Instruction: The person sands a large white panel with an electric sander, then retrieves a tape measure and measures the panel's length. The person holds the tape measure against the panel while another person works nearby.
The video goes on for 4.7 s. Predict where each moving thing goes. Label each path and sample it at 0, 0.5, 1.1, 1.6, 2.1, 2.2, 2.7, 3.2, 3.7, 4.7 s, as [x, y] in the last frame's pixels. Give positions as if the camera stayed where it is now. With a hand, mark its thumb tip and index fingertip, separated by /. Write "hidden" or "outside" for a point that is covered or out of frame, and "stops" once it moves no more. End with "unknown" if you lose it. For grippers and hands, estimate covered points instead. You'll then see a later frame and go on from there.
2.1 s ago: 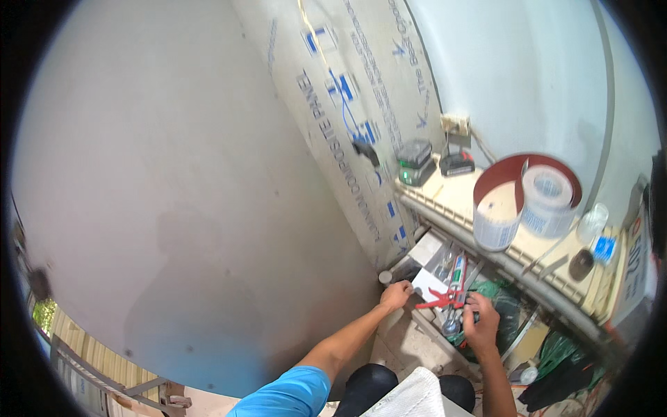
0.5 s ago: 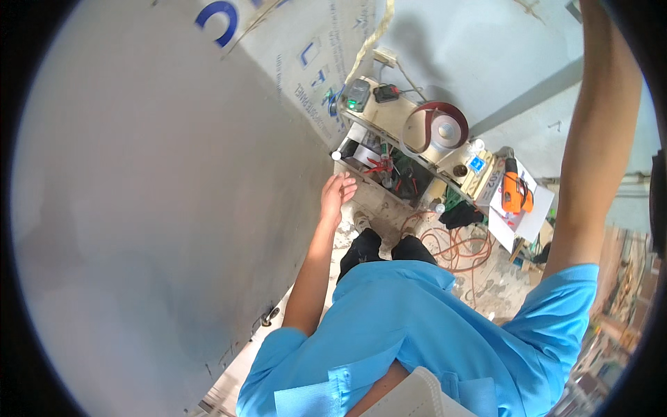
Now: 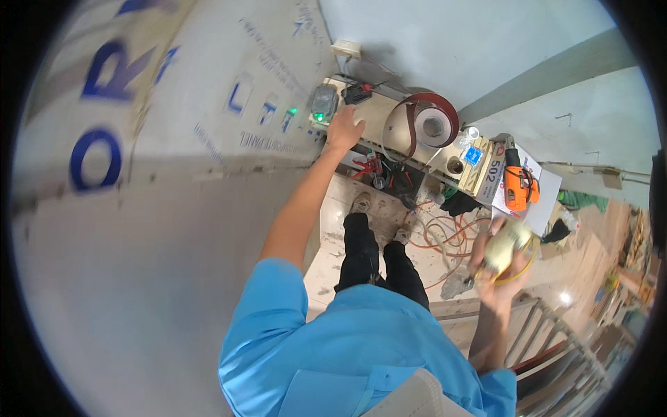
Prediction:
black battery pack with red button: [357, 93] [361, 88] [433, 240] [534, 299] [588, 285] [599, 292] [622, 318] [616, 315] [614, 324] [602, 355]
small rotary motor tool with yellow wires: [503, 250] [481, 330] [496, 389] [520, 413] [559, 373] [567, 356] [600, 306] [609, 313] [602, 339] [598, 359]
left hand: [359, 119]/[350, 110] [360, 101]/[359, 86] [444, 227]/[436, 240] [543, 284]/[537, 295] [594, 279]/[586, 283] [603, 287]/[596, 289] [621, 318]/[618, 316] [616, 313]/[613, 315] [615, 323]/[609, 326] [604, 352]/[600, 356]
right hand: [524, 250]/[498, 228] [491, 330]/[486, 319] [499, 397]/[504, 382] [520, 415]/[523, 409] [561, 368]/[561, 371] [569, 353]/[569, 354] [603, 307]/[602, 305] [608, 317]/[613, 309] [600, 347]/[601, 341] [601, 357]/[597, 359]

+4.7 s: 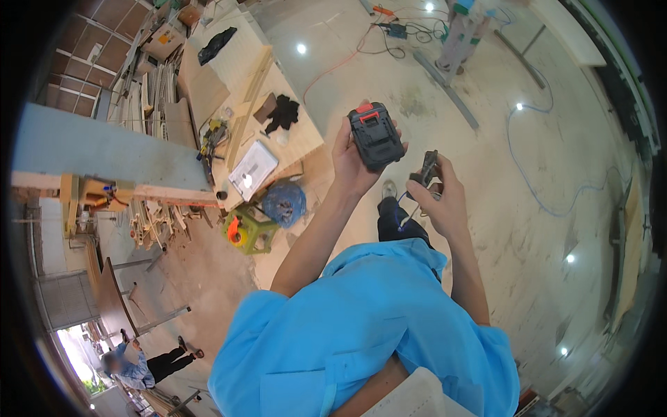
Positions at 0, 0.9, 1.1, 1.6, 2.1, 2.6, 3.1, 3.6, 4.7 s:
black battery pack with red button: [375, 136] outside outside outside outside outside outside outside outside
small rotary motor tool with yellow wires: [432, 190] hidden hidden hidden hidden outside outside outside outside
left hand: [339, 120]/[371, 106] outside outside outside outside outside outside outside outside
right hand: [409, 184]/[427, 158] outside outside outside outside outside outside outside outside

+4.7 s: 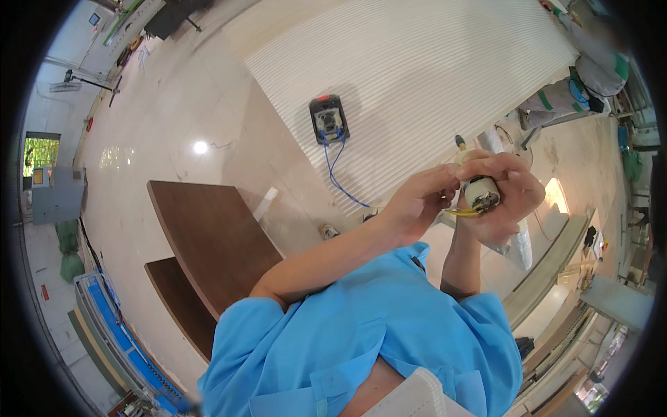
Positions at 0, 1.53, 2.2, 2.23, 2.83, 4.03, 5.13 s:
black battery pack with red button: [328, 118] [331, 115] [275, 244] [278, 252] [312, 286] stops
small rotary motor tool with yellow wires: [478, 188] [497, 159] [416, 176] [416, 177] [411, 180] [412, 176] [404, 170]
left hand: [450, 167]/[466, 175] [337, 118]/[302, 103] [283, 240]/[263, 229] [287, 250]/[265, 239] [319, 283]/[301, 284] [321, 284]/[308, 289] [320, 284]/[306, 289]
right hand: [520, 249]/[520, 172] [473, 150]/[495, 141] [397, 177]/[405, 166] [393, 181]/[401, 169] [387, 185]/[394, 174] [385, 180]/[390, 171] [382, 174]/[386, 166]

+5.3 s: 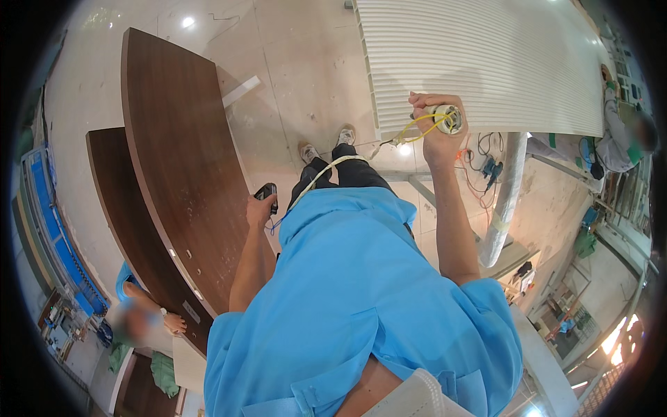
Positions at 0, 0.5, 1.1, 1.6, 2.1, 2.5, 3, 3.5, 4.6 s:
black battery pack with red button: [267, 197] [266, 197] [266, 197] [265, 198] [268, 199] [269, 199] [270, 199] [267, 196] [232, 132]
small rotary motor tool with yellow wires: [444, 118] [445, 112] [449, 99] [438, 92] [438, 85] [435, 79] [442, 71] [438, 65] [551, 121]
left hand: [275, 196]/[258, 197] [274, 195]/[256, 196] [274, 195]/[256, 197] [273, 197]/[256, 199] [275, 199]/[258, 202] [276, 199]/[259, 201] [277, 198]/[261, 201] [273, 195]/[258, 199] [210, 161]/[255, 89]
right hand: [417, 109]/[428, 102] [419, 101]/[430, 96] [418, 90]/[430, 84] [411, 83]/[422, 77] [411, 77]/[421, 69] [409, 70]/[418, 64] [412, 64]/[423, 56] [407, 61]/[417, 52] [518, 97]/[554, 86]

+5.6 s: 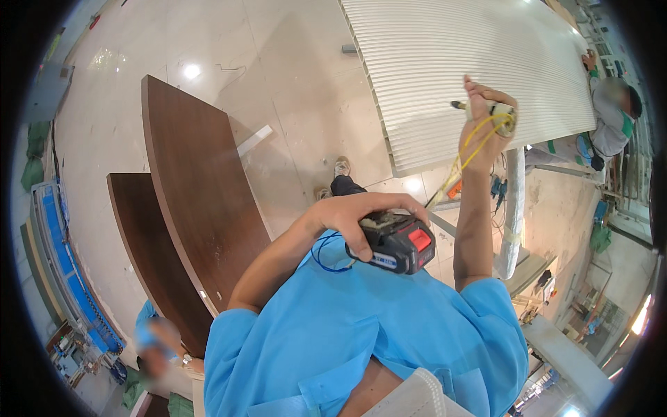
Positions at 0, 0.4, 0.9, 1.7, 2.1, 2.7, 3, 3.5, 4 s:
black battery pack with red button: [397, 242] [408, 225] [395, 216] [402, 213] [403, 215] [405, 211] [403, 209] [403, 202] [405, 196]
small rotary motor tool with yellow wires: [495, 117] [451, 103] [440, 101] [439, 95] [443, 92] [440, 84] [438, 84] [442, 77] [437, 73]
left hand: [366, 264]/[427, 222] [394, 250]/[421, 200] [382, 243]/[409, 193] [387, 240]/[412, 189] [386, 241]/[412, 190] [390, 236]/[415, 184] [390, 234]/[414, 182] [389, 228]/[414, 175] [390, 223]/[414, 169]
right hand: [473, 95]/[487, 94] [425, 96]/[435, 91] [415, 99]/[423, 92] [411, 93]/[418, 86] [414, 89]/[423, 82] [413, 83]/[419, 75] [411, 82]/[418, 74] [414, 74]/[420, 67] [410, 69]/[418, 63]

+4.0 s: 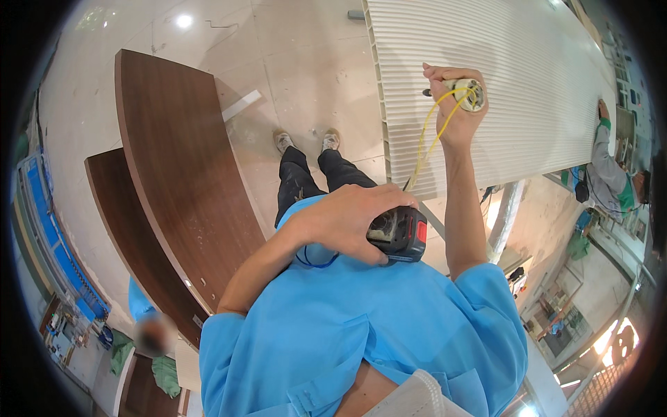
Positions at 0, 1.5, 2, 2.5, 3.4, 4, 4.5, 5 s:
black battery pack with red button: [398, 232] [402, 219] [401, 211] [403, 206] [403, 194] [405, 187] [406, 179] [406, 174]
small rotary motor tool with yellow wires: [464, 94] [454, 75] [454, 70] [455, 65] [455, 53] [462, 43] [452, 35] [445, 30]
left hand: [379, 259]/[414, 204] [385, 248]/[417, 192] [385, 241]/[416, 182] [387, 237]/[418, 177] [387, 227]/[417, 167] [389, 220]/[416, 159] [389, 214]/[418, 153] [391, 208]/[419, 147]
right hand: [433, 81]/[445, 76] [425, 66]/[434, 60] [426, 59]/[434, 54] [427, 55]/[435, 50] [425, 42]/[434, 38] [427, 35]/[434, 30] [423, 28]/[430, 23] [416, 25]/[422, 19]

